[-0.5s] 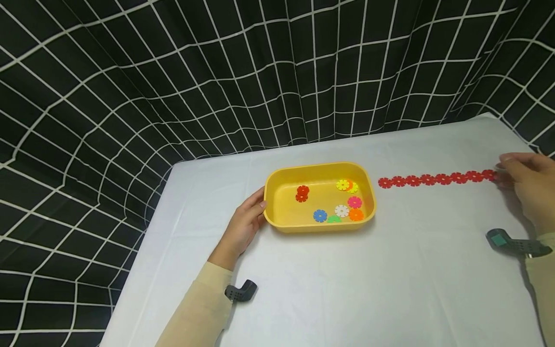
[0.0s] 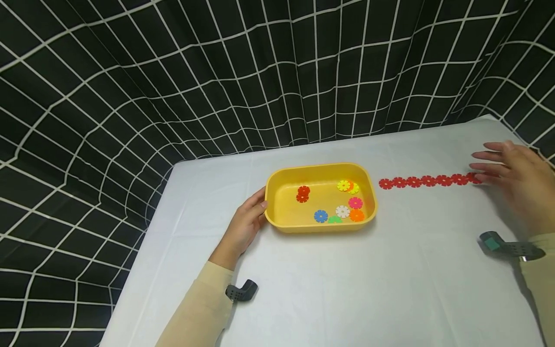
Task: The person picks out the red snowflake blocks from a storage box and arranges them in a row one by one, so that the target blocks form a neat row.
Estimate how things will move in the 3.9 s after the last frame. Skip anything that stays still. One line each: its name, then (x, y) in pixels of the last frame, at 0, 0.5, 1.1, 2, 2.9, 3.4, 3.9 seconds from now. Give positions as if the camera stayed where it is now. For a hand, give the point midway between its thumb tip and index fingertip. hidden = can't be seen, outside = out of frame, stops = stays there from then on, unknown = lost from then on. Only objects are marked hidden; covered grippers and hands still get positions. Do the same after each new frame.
right hand: (496, 144) (463, 143) (416, 152) (331, 146) (300, 169) (303, 189) (311, 197)

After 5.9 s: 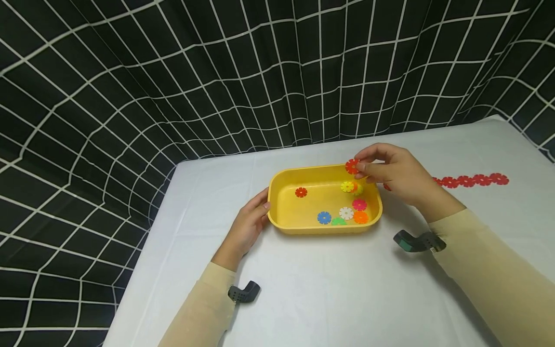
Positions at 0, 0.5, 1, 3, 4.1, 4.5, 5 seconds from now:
red snowflake block: (353, 167) (406, 169) (462, 165) hidden hidden (518, 179) (518, 179)
right hand: (361, 162) (415, 166) (469, 159) unknown

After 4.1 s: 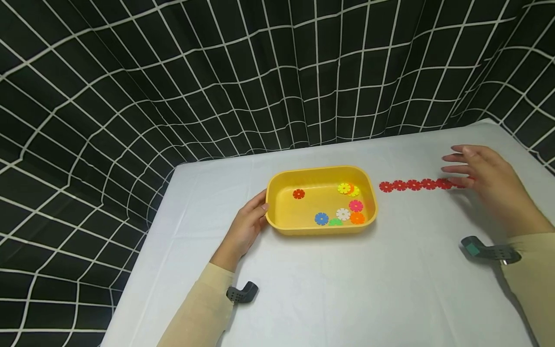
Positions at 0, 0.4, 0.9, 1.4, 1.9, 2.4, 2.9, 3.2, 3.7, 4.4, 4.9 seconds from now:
right hand: (460, 149) (420, 151) (370, 151) (328, 156) (296, 160) (287, 172) (295, 193) (303, 199) (302, 199) (307, 200) (301, 197)

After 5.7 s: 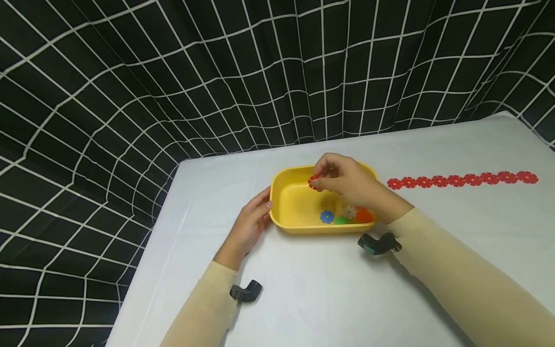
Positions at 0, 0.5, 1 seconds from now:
red snowflake block: (315, 182) (373, 167) (425, 166)
right hand: (319, 179) (376, 162) (425, 162)

